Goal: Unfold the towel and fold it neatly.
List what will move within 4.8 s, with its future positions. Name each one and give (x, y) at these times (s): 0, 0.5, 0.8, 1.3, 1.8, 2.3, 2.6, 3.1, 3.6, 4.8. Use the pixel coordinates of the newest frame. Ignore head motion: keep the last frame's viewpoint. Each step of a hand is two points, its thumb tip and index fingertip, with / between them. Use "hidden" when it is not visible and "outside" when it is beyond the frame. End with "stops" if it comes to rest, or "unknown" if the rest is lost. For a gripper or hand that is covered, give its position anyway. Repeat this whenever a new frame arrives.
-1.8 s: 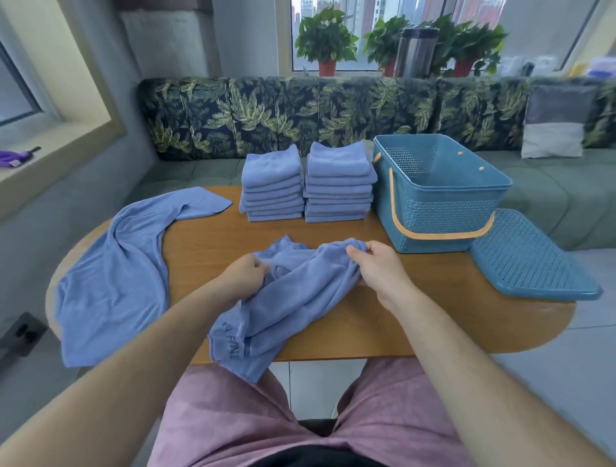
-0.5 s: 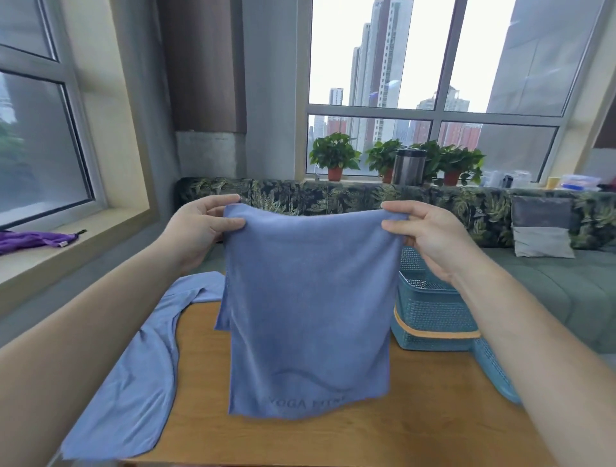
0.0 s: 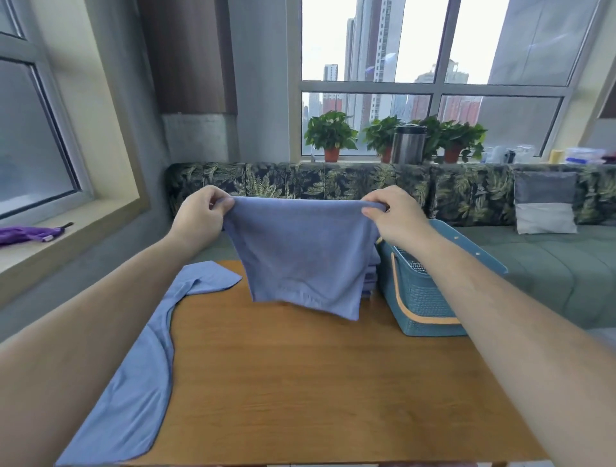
blue towel: (303, 252) (307, 356) (308, 360) (307, 374) (312, 416) (316, 453) stops
left hand: (229, 201)/(229, 207) (239, 375)/(241, 370) (237, 378)/(241, 374) (242, 373)/(247, 387) (283, 400)/(277, 410) (279, 396)/(271, 409) (272, 403)/(271, 387) (265, 400)/(259, 395) (259, 387)/(252, 391) (253, 379)/(252, 384)
right hand: (367, 208)/(361, 211) (383, 383)/(379, 384) (383, 386)/(378, 386) (371, 386)/(374, 398) (352, 406)/(372, 428) (356, 403)/(374, 421) (365, 404)/(369, 390) (374, 398)/(372, 386) (375, 389)/(379, 393) (385, 388)/(383, 390)

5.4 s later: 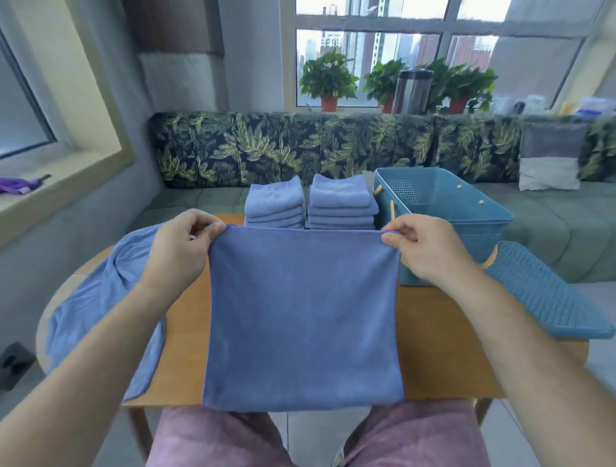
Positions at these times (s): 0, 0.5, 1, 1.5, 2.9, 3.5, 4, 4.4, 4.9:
blue towel: (303, 318) (301, 191) (309, 335) (310, 315) (308, 306) (306, 322) (307, 334) (308, 344) (308, 315)
left hand: (220, 223)/(223, 228) (211, 157)/(212, 167) (229, 317)/(228, 323) (256, 279)/(248, 281) (268, 317)/(274, 305) (286, 418)/(308, 360) (279, 406)/(292, 378) (288, 373)/(278, 369) (289, 281)/(288, 283)
right hand: (384, 236)/(380, 236) (389, 170)/(384, 171) (387, 331)/(383, 329) (368, 288)/(366, 285) (286, 339)/(291, 329) (329, 415)/(318, 364) (333, 399)/(329, 378) (339, 367)/(342, 360) (332, 285)/(336, 294)

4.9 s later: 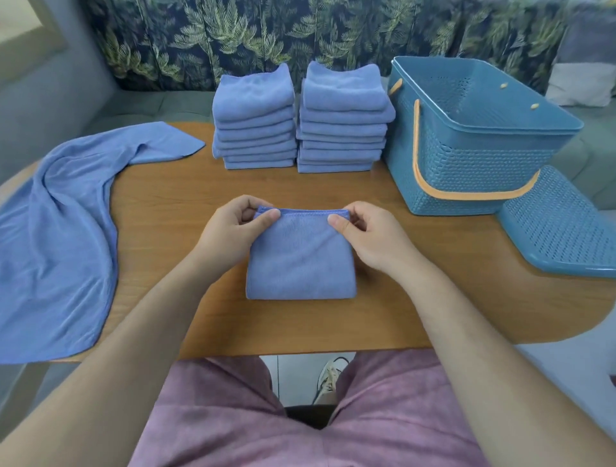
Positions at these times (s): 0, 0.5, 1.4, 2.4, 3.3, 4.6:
blue towel: (301, 254) (306, 247) (303, 248) (256, 75) stops
blue towel: (60, 236) (60, 236) (60, 236) (60, 236) (60, 236) (135, 230)
left hand: (276, 211)/(275, 212) (300, 253)/(300, 237) (295, 262)/(289, 234) (246, 74)/(236, 64) (162, 113)/(173, 107) (119, 211)/(113, 220)
right hand: (332, 216)/(337, 227) (328, 230)/(325, 217) (316, 265)/(322, 231) (276, 75)/(287, 77) (178, 117)/(176, 105) (177, 192)/(189, 197)

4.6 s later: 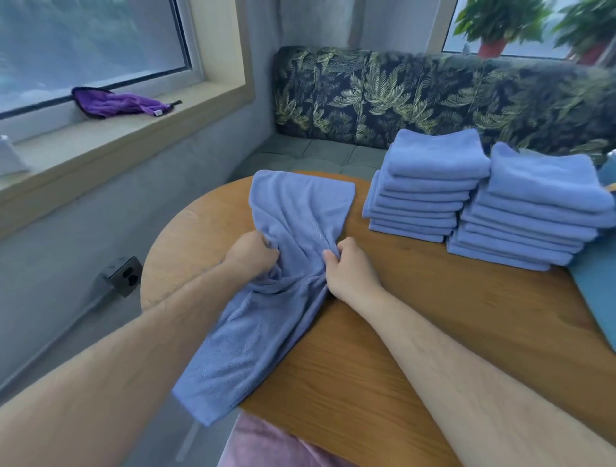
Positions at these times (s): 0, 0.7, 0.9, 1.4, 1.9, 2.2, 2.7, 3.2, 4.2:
blue towel: (284, 274) (461, 254) (514, 209) outside outside outside (549, 354) (493, 393) (481, 458)
left hand: (271, 249)/(266, 257) (339, 132)/(319, 112) (343, 61)/(346, 10) outside outside (404, 50)/outside (354, 277)/(363, 281) (336, 338)/(335, 342) (412, 422)/(409, 366)
right hand: (329, 248)/(337, 254) (592, 141)/(583, 180) outside outside outside outside outside/(606, 357) (587, 443)/(573, 442) (507, 458)/(500, 400)

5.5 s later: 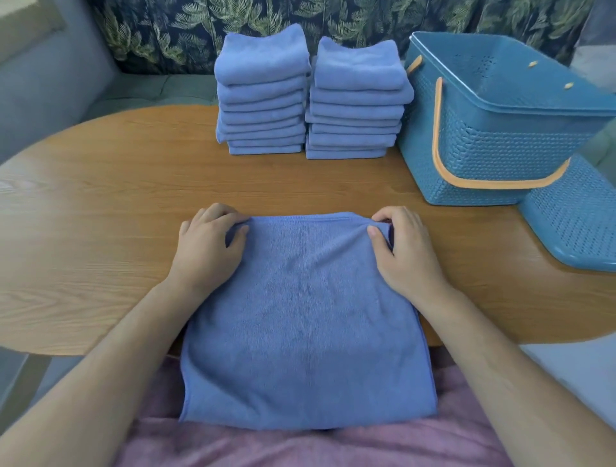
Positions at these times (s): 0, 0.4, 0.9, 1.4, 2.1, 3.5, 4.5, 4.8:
blue towel: (308, 320) (308, 320) (306, 318) (306, 318) (305, 314) (303, 156) (304, 233) (305, 231)
left hand: (242, 227)/(249, 219) (242, 226)/(248, 220) (241, 223)/(241, 219) (233, 222)/(233, 217) (229, 213)/(222, 215) (149, 136)/(148, 148) (229, 190)/(223, 193) (302, 214)/(299, 199)
right hand: (375, 229)/(376, 223) (372, 229)/(373, 218) (374, 229)/(371, 220) (374, 230)/(369, 225) (382, 217)/(380, 219) (450, 159)/(445, 156) (377, 196)/(376, 199) (318, 207)/(314, 184)

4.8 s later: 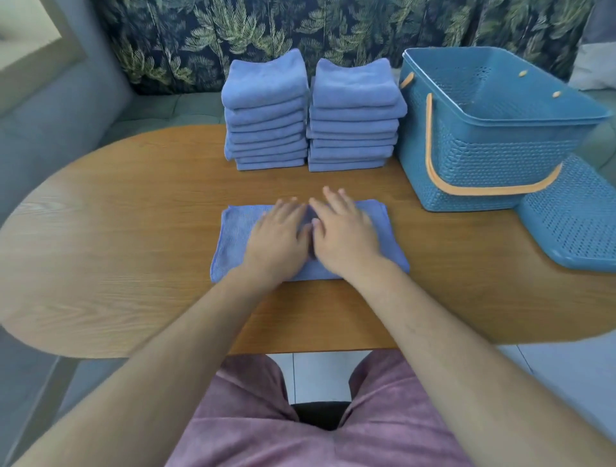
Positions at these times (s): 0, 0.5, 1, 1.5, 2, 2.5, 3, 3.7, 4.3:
blue towel: (308, 241) (307, 242) (312, 237) (316, 268) (320, 286) (322, 281) (313, 249) (314, 248) (317, 246)
left hand: (304, 225)/(302, 211) (261, 232)/(251, 209) (266, 241)/(264, 220) (300, 320)/(291, 290) (258, 362)/(287, 330) (274, 281)/(275, 278) (273, 214)/(267, 212) (305, 251)/(284, 220) (306, 256)/(290, 226)
right hand: (319, 218)/(315, 196) (358, 226)/(366, 204) (315, 258)/(308, 250) (361, 316)/(353, 302) (379, 351)/(363, 334) (372, 282)/(380, 252) (350, 220)/(350, 206) (330, 246)/(340, 221) (329, 254)/(339, 224)

